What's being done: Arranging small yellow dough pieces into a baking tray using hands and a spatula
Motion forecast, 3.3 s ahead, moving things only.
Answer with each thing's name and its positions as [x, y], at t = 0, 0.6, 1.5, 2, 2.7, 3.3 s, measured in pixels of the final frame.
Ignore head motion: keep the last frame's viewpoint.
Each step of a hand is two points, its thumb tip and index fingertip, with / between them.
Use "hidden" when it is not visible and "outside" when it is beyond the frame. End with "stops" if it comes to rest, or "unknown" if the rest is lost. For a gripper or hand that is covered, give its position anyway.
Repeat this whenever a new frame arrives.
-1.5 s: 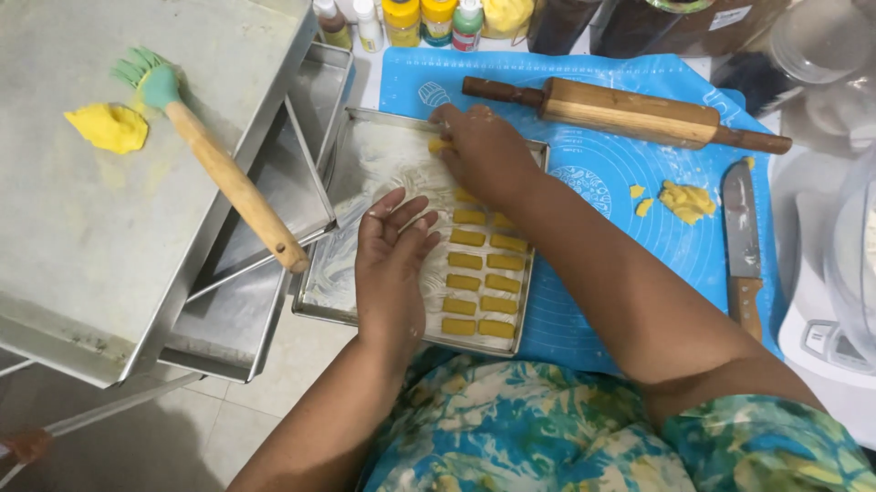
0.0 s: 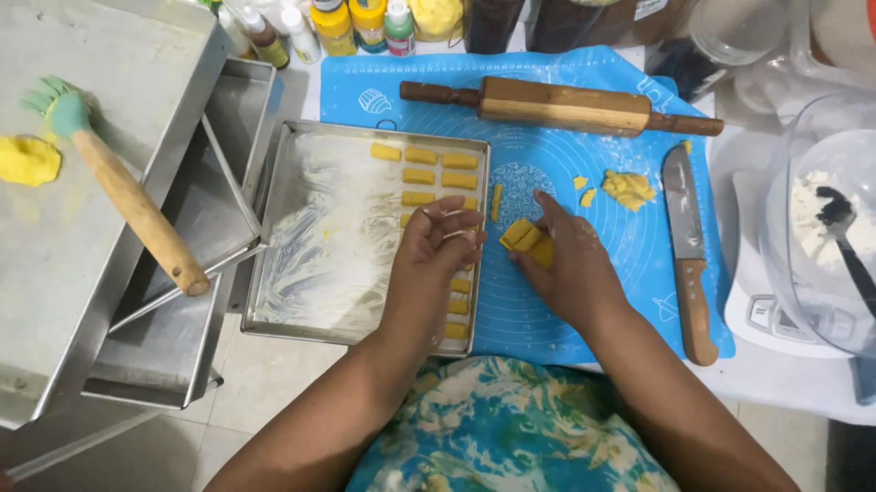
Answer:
small yellow dough piece: [516, 234] [521, 228] [512, 237] [467, 237] [377, 175] [374, 175]
small yellow plastic spatula: [538, 249] [555, 261] [547, 257] [512, 247] hidden hidden
left hand: [472, 236]/[461, 203] [540, 243]/[526, 206] [524, 238]/[512, 190] [450, 232]/[448, 202] [353, 254]/[335, 226] [358, 251]/[344, 223]
right hand: [516, 256]/[539, 195] [540, 274]/[542, 192] [510, 250]/[551, 174] [472, 249]/[485, 169] [383, 184]/[365, 128] [389, 179]/[367, 119]

